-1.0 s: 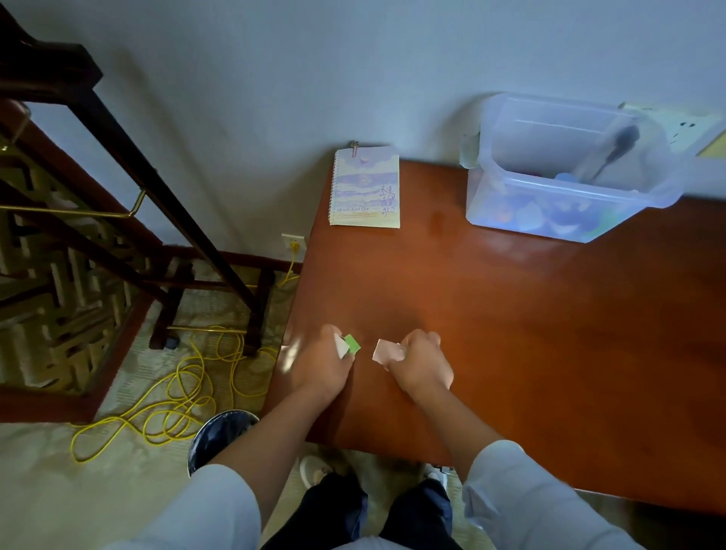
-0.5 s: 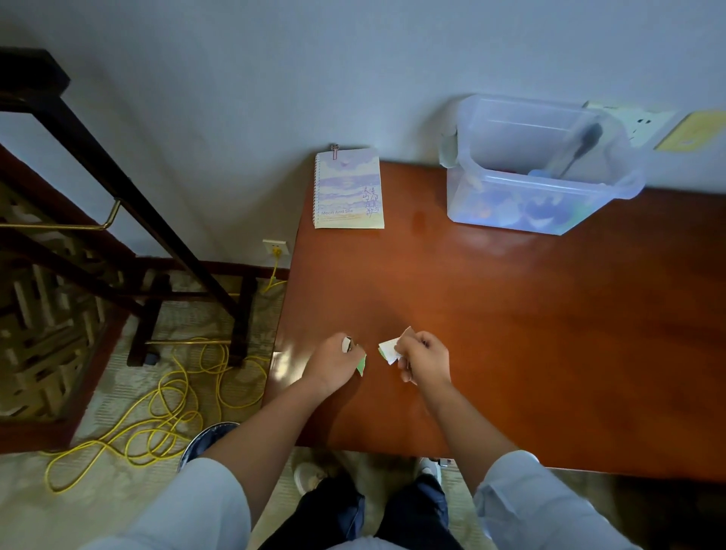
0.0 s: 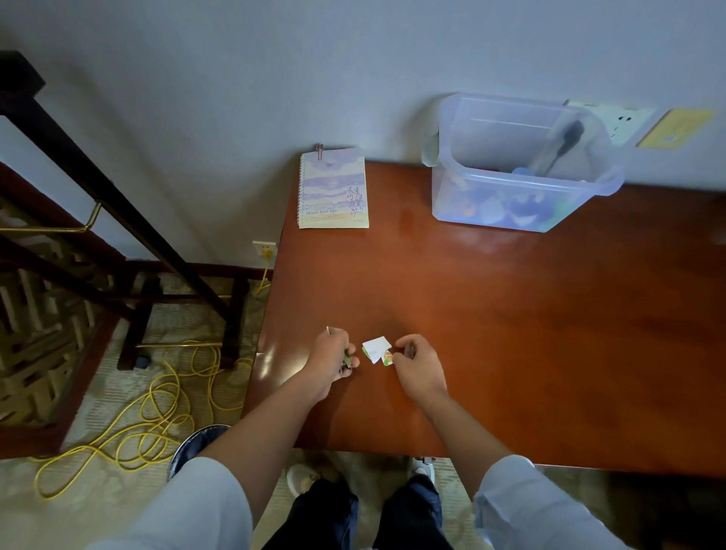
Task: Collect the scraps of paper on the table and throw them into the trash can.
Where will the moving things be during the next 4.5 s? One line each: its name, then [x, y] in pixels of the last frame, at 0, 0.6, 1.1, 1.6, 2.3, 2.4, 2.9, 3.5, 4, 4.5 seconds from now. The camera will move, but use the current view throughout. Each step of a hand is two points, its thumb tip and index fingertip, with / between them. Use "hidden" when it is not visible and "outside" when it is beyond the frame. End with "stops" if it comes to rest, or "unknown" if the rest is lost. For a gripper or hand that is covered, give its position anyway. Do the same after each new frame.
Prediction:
bunch of white and green paper scraps: [344, 359] [370, 349] [354, 354] [331, 372] [330, 385] [329, 385] [245, 386] [99, 472] [47, 462] [157, 462]
bunch of brownish paper scraps: [407, 352] [407, 354] [418, 343] [384, 351] [363, 354] [362, 355] [294, 368] [171, 421] [113, 470] [198, 464]
left hand: [343, 346]/[346, 343] [374, 348]/[363, 341] [353, 347]/[358, 346] [331, 354]/[334, 353] [339, 359]/[342, 361] [341, 363]/[347, 362] [248, 362]/[250, 359] [87, 444]/[94, 437] [51, 408]/[86, 433] [165, 428]/[186, 447]
right hand: [395, 354]/[395, 345] [400, 357]/[401, 359] [406, 354]/[401, 343] [369, 355]/[371, 353] [366, 357]/[348, 348] [366, 359]/[351, 358] [283, 354]/[283, 357] [146, 406]/[151, 414] [110, 448]/[105, 452] [193, 466]/[195, 468]

